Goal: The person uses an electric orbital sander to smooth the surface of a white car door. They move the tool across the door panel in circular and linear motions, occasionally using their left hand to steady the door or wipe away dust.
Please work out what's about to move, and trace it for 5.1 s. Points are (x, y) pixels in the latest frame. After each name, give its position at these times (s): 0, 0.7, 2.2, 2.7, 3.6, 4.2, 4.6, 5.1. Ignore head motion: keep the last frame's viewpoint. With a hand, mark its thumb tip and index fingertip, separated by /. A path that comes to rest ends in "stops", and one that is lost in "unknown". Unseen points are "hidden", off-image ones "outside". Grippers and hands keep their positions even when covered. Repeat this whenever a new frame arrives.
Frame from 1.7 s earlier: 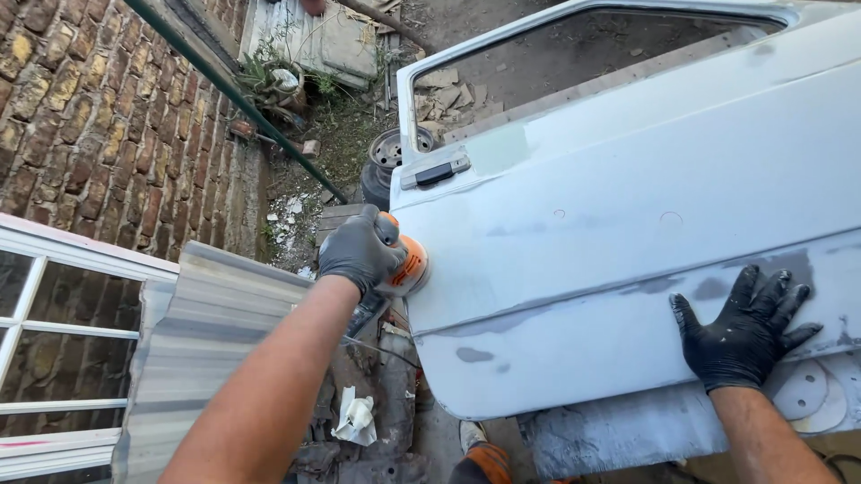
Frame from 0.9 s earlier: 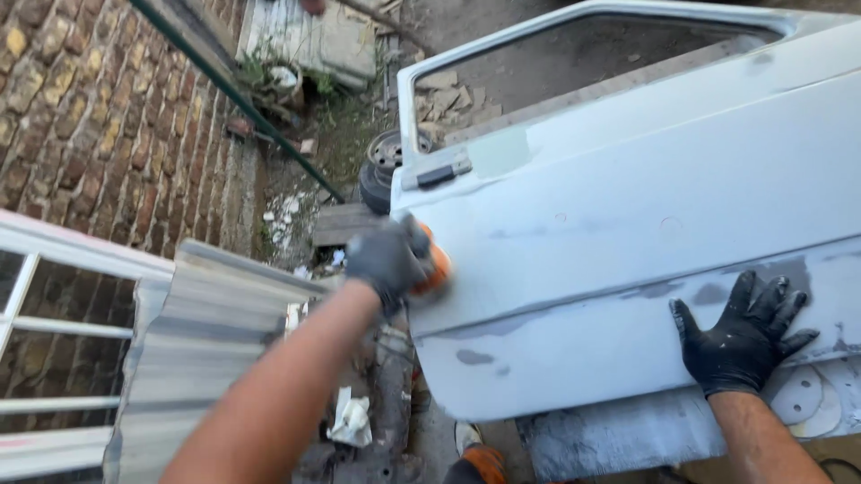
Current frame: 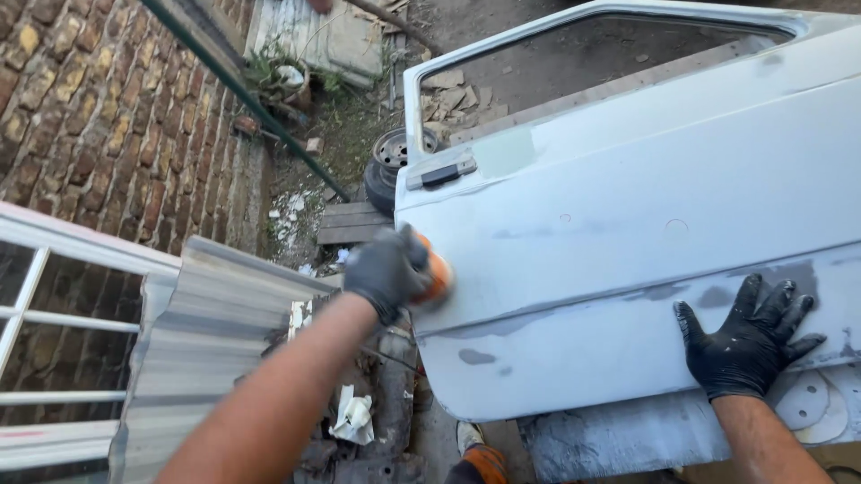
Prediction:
orange and black orbital sander: (421, 274) (415, 266) (444, 284) (450, 294) (432, 260) (430, 254) (439, 282) (447, 309)
left hand: (424, 268)/(418, 257) (415, 259)/(412, 253) (451, 280)/(437, 270) (463, 296)/(444, 281) (435, 252)/(422, 234) (434, 240)/(423, 224) (453, 281)/(436, 267) (454, 310)/(438, 291)

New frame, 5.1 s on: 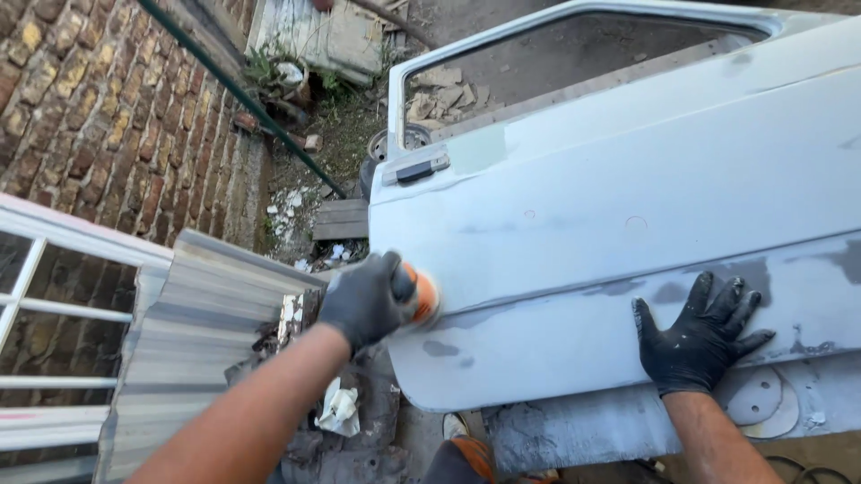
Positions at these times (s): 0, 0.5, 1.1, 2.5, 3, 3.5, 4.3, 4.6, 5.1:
orange and black orbital sander: (408, 294) (402, 252) (407, 251) (419, 267) (445, 268) (427, 264) (407, 287) (404, 287) (411, 257)
left hand: (414, 296)/(400, 277) (405, 243)/(395, 225) (410, 247)/(402, 230) (427, 221)/(427, 217) (404, 275)/(413, 282) (415, 367)/(417, 369) (418, 350)/(420, 345) stops
right hand: (640, 299)/(710, 272) (641, 301)/(710, 273) (639, 301)/(709, 273) (434, 294)/(464, 223) (423, 270)/(452, 213) (416, 261)/(430, 231) (404, 289)/(410, 253) (401, 290)/(408, 252) (403, 257)/(409, 222)

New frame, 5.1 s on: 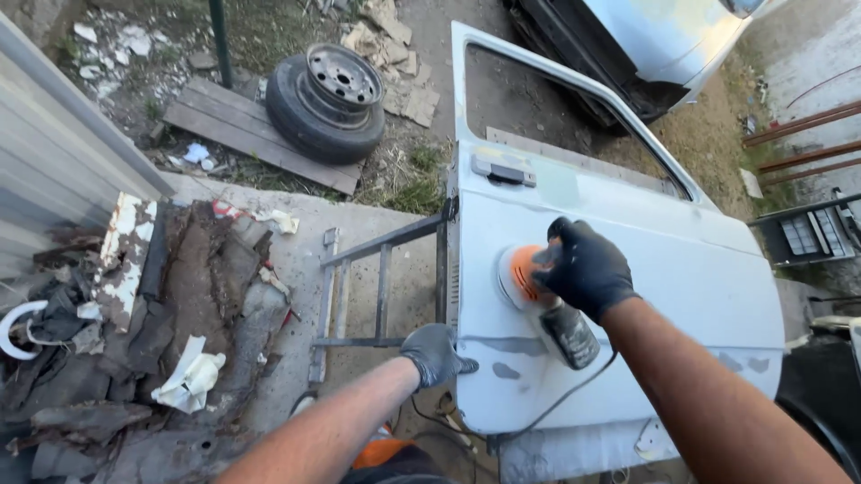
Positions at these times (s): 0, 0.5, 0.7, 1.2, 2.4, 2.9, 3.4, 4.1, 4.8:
orange and black orbital sander: (541, 280) (518, 295) (538, 277) (527, 285) (525, 283) (535, 268) (519, 289) (518, 300) (505, 296)
right hand: (531, 276)/(549, 242) (512, 293)/(529, 259) (529, 271)/(544, 237) (516, 286)/(538, 251) (522, 277)/(537, 241) (525, 264)/(544, 235) (519, 284)/(533, 246) (516, 306)/(530, 267) (500, 306)/(514, 273)

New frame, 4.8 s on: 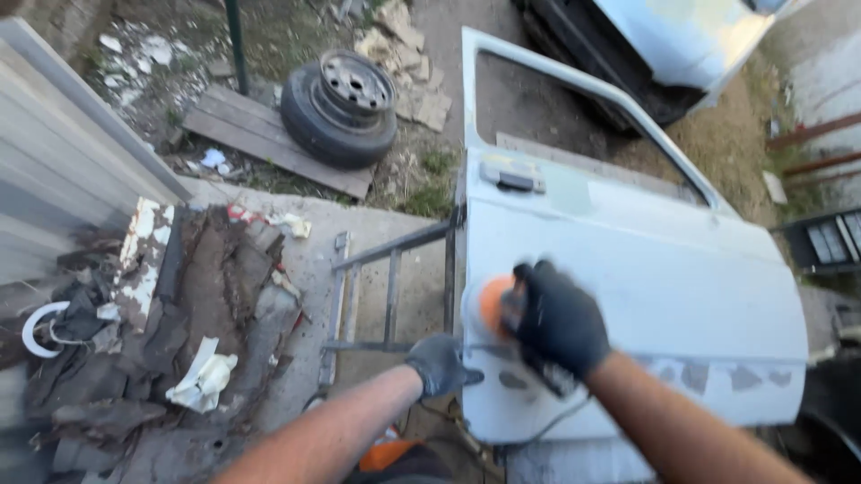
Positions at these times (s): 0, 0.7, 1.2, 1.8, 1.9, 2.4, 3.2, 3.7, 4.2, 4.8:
orange and black orbital sander: (509, 309) (513, 287) (493, 303) (500, 288) (485, 305) (521, 287) (491, 308) (516, 262) (495, 307) (507, 327)
right hand: (503, 319)/(517, 286) (506, 284)/(520, 256) (495, 296)/(505, 257) (495, 286)/(508, 259) (485, 301)/(496, 266) (511, 279)/(525, 256) (494, 295)/(499, 263) (513, 237)/(514, 214) (497, 295)/(504, 264) (509, 318)/(518, 283)

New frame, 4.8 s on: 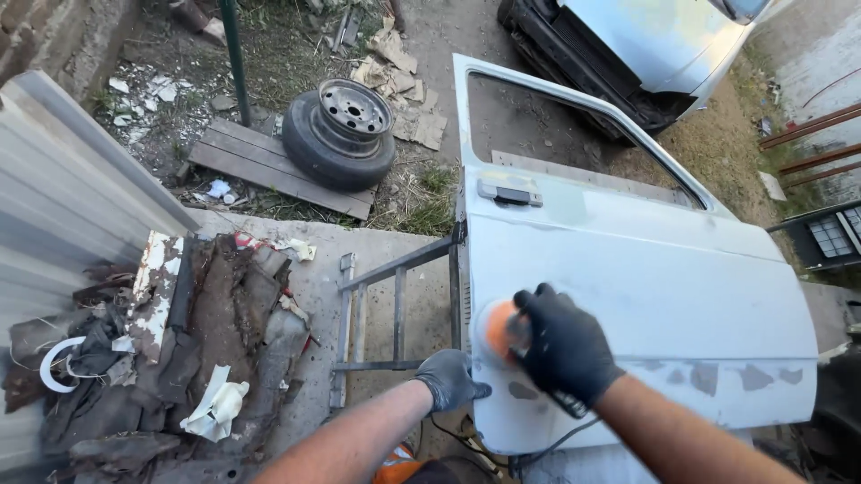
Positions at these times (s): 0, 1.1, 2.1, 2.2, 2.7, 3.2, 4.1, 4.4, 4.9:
orange and black orbital sander: (514, 333) (505, 284) (530, 322) (527, 326) (522, 351) (513, 339) (514, 326) (497, 309) (494, 313)
left hand: (491, 389)/(472, 388) (488, 394)/(474, 389) (490, 412)/(480, 389) (490, 411)/(481, 387) (483, 416)/(487, 387) stops
right hand: (516, 324)/(523, 291) (504, 278)/(503, 244) (525, 335)/(530, 296) (525, 344)/(528, 302) (521, 366)/(528, 336) (507, 347)/(517, 322) (512, 323)/(514, 295) (500, 306)/(503, 282) (502, 311)/(499, 280)

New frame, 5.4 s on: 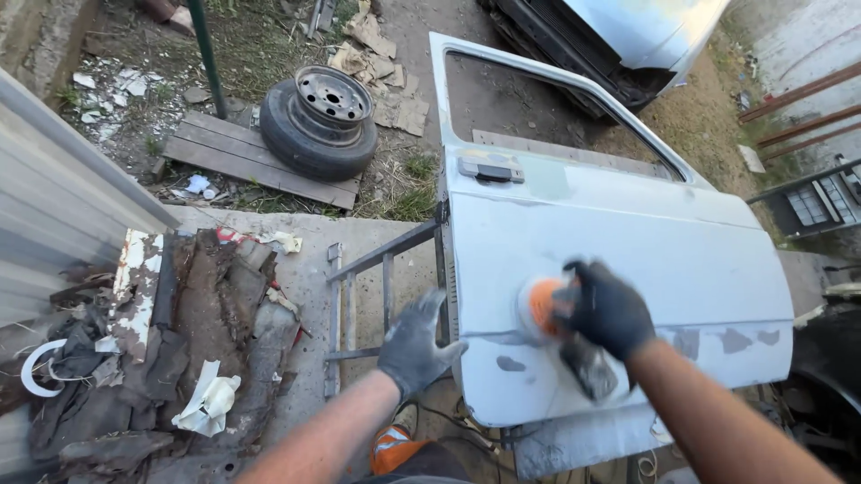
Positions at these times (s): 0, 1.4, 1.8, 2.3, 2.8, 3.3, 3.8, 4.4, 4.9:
orange and black orbital sander: (558, 311) (529, 332) (523, 305) (562, 305) (566, 276) (572, 284) (587, 279) (567, 278) (579, 282)
left hand: (467, 342)/(447, 293) (563, 385)/(555, 329) (561, 342)/(551, 261) (585, 297)/(565, 279) (583, 266)/(565, 256) (587, 279)/(574, 264) (601, 268)/(593, 266) (580, 272)/(574, 256) (590, 274)/(584, 267)
right hand: (553, 314)/(566, 273) (529, 309)/(540, 273) (549, 274)/(548, 251) (620, 334)/(643, 320) (628, 334)/(654, 310) stops

